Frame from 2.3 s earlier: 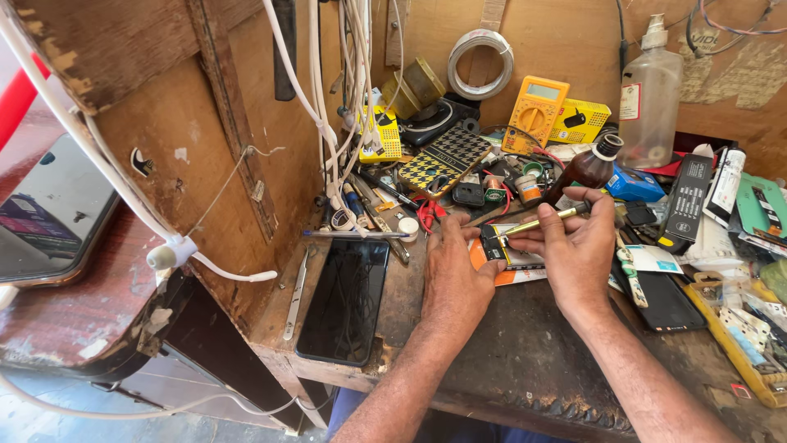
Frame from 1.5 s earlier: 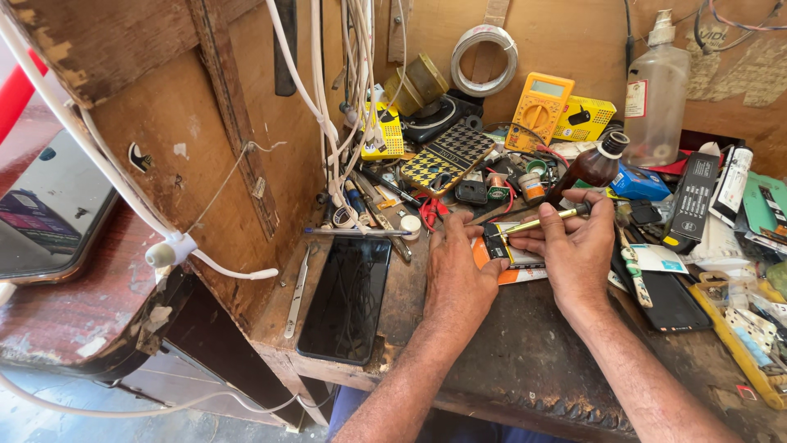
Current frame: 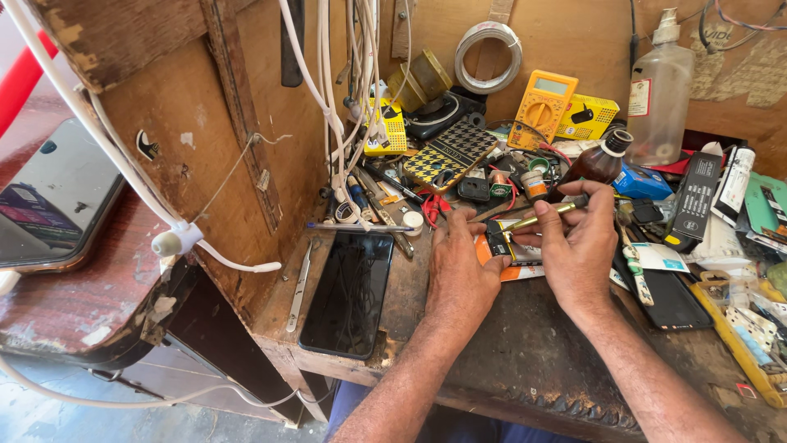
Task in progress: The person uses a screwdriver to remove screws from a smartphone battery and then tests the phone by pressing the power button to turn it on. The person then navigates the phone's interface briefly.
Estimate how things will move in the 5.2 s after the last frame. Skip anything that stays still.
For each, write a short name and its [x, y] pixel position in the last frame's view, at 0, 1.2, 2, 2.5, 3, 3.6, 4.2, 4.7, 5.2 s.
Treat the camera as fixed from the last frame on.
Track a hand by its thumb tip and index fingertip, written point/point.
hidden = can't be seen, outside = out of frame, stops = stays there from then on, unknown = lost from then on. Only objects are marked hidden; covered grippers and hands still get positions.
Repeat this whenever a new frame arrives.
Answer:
gold precision screwdriver: [544, 215] [517, 190] [517, 192] [526, 193] [526, 191] [521, 192] [516, 192] [597, 201] [715, 229]
opened smartphone with exposed battery: [521, 242] [525, 244] [519, 245] [519, 244] [519, 243] [515, 243] [509, 244] [543, 244] [562, 243]
left hand: [504, 263]/[472, 214] [517, 267]/[483, 210] [514, 267]/[483, 211] [518, 268]/[487, 213] [517, 266]/[486, 211] [515, 266]/[484, 211] [516, 269]/[485, 215] [516, 268]/[487, 212] [536, 275]/[513, 211]
right hand: [541, 203]/[563, 190] [501, 203]/[510, 173] [499, 205]/[517, 176] [500, 198]/[529, 175] [501, 202]/[528, 181] [495, 202]/[522, 179] [496, 199]/[517, 177] [578, 197]/[615, 162] [705, 227]/[715, 204]

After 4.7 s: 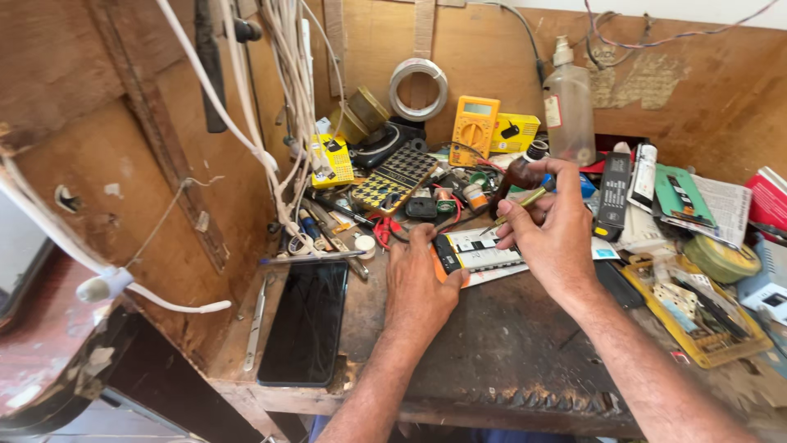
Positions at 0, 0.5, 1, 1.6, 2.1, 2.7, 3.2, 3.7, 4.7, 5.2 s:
gold precision screwdriver: [521, 206] [625, 217] [650, 277] [631, 267] [642, 252] [601, 253] [674, 234] [607, 244] [638, 233] [625, 248]
opened smartphone with exposed battery: [484, 250] [499, 247] stops
white and green toothbrush: [574, 259] [574, 259] [574, 259] [574, 259] [574, 259] [579, 258] [625, 234] hidden hidden hidden
small white and blue card: [604, 250] [604, 250] [604, 250] [604, 250] [604, 250] [604, 250] [604, 250] [589, 245] [614, 235] [600, 233]
left hand: [464, 276]/[431, 228] [482, 280]/[452, 224] [494, 275]/[469, 227] [492, 272]/[467, 230] [491, 270]/[465, 228] [489, 270]/[465, 232] [488, 270]/[464, 232] [487, 269]/[463, 236] [480, 267]/[463, 240] [479, 263]/[461, 237]
right hand: [505, 204]/[531, 170] [616, 217]/[621, 196] [636, 303]/[645, 293] [624, 291]/[633, 286] [619, 264]/[628, 258] [570, 272]/[604, 266] [635, 249]/[661, 254] [617, 272]/[597, 238] [614, 255]/[630, 244] [598, 266]/[618, 258]

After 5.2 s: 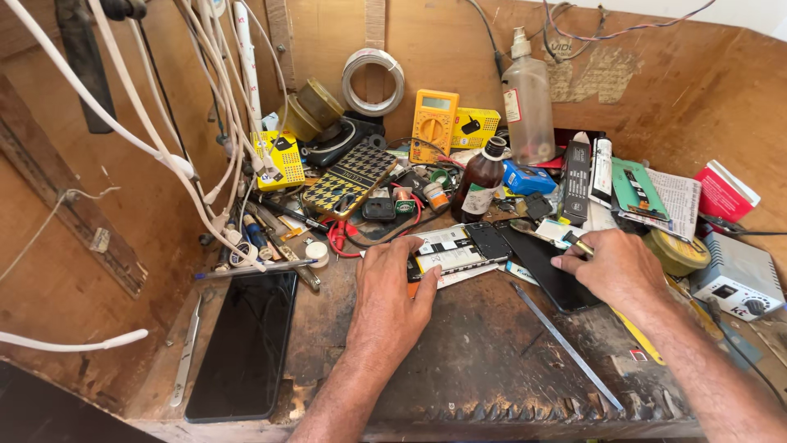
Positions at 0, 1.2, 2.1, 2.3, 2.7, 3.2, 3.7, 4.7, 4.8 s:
gold precision screwdriver: [582, 246] [572, 240] [444, 242] [438, 249] [444, 243] [420, 241] [421, 241] [433, 239] [430, 240]
opened smartphone with exposed battery: [457, 249] [457, 255] [424, 257] [420, 257] [422, 258] [407, 258] stops
left hand: [434, 271]/[416, 243] [417, 257]/[405, 238] [397, 278]/[386, 237] [393, 277]/[388, 236] [415, 281]/[387, 240] [409, 282]/[385, 240] [405, 280]/[373, 234] stops
right hand: [557, 266]/[575, 256] [555, 253]/[576, 258] [429, 250]/[437, 244] [426, 260]/[433, 254] [428, 249]/[440, 246] [410, 249]/[416, 236] [410, 252]/[420, 238] [414, 245]/[422, 239] [413, 248]/[424, 243]

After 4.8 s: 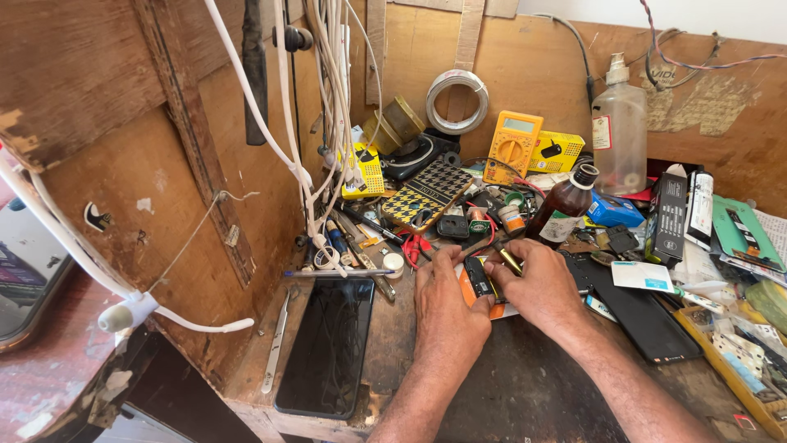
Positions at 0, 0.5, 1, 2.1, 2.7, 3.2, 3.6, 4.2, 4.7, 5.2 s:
gold precision screwdriver: [509, 260] [499, 259] [502, 256] [518, 246] [521, 234] [522, 244] [520, 247] [521, 246] [521, 241] [508, 233]
opened smartphone with exposed battery: [488, 278] [483, 275] [483, 276] [506, 277] [511, 276] [505, 275] stops
right hand: [491, 266]/[501, 262] [483, 266]/[493, 253] [483, 262]/[493, 263] [497, 248]/[502, 253] [515, 236]/[528, 217] [518, 247]/[543, 213] [516, 249]/[538, 215] [516, 248]/[536, 215] [516, 242]/[534, 211] [501, 233]/[514, 205]

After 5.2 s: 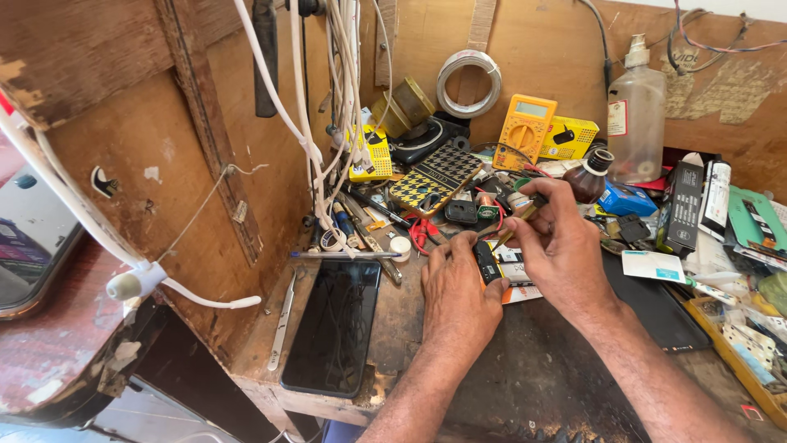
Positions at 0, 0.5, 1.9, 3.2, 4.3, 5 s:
gold precision screwdriver: [520, 219] [523, 218] [560, 247] [555, 256] [556, 254] [546, 248]
opened smartphone with exposed battery: [514, 265] [515, 264] [529, 261] [527, 262] [526, 263] [517, 261]
left hand: [503, 285]/[472, 237] [504, 285]/[472, 236] [469, 262]/[467, 240] [474, 267]/[470, 245] [486, 277]/[477, 242] [503, 290]/[482, 241]
right hand: [513, 219]/[528, 190] [509, 217]/[529, 199] [566, 231]/[583, 221] [561, 237]/[577, 227] [554, 237]/[572, 226] [529, 233]/[552, 226]

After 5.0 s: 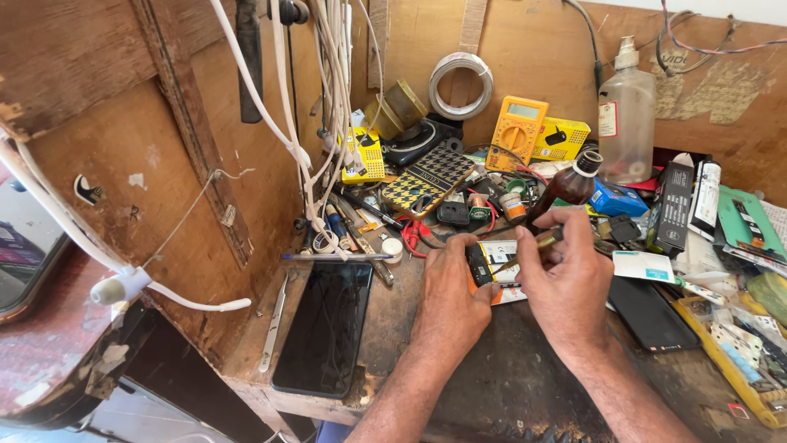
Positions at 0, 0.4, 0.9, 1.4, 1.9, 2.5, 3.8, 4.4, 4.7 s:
gold precision screwdriver: [535, 247] [525, 235] [518, 232] stops
right hand: [518, 233]/[541, 226] [506, 243]/[520, 219] [498, 244]/[508, 215] [495, 244]/[518, 214] [497, 248]/[504, 214] [495, 248]/[500, 213] [501, 246]/[510, 209] [496, 243]/[514, 212] [492, 238]/[514, 212]

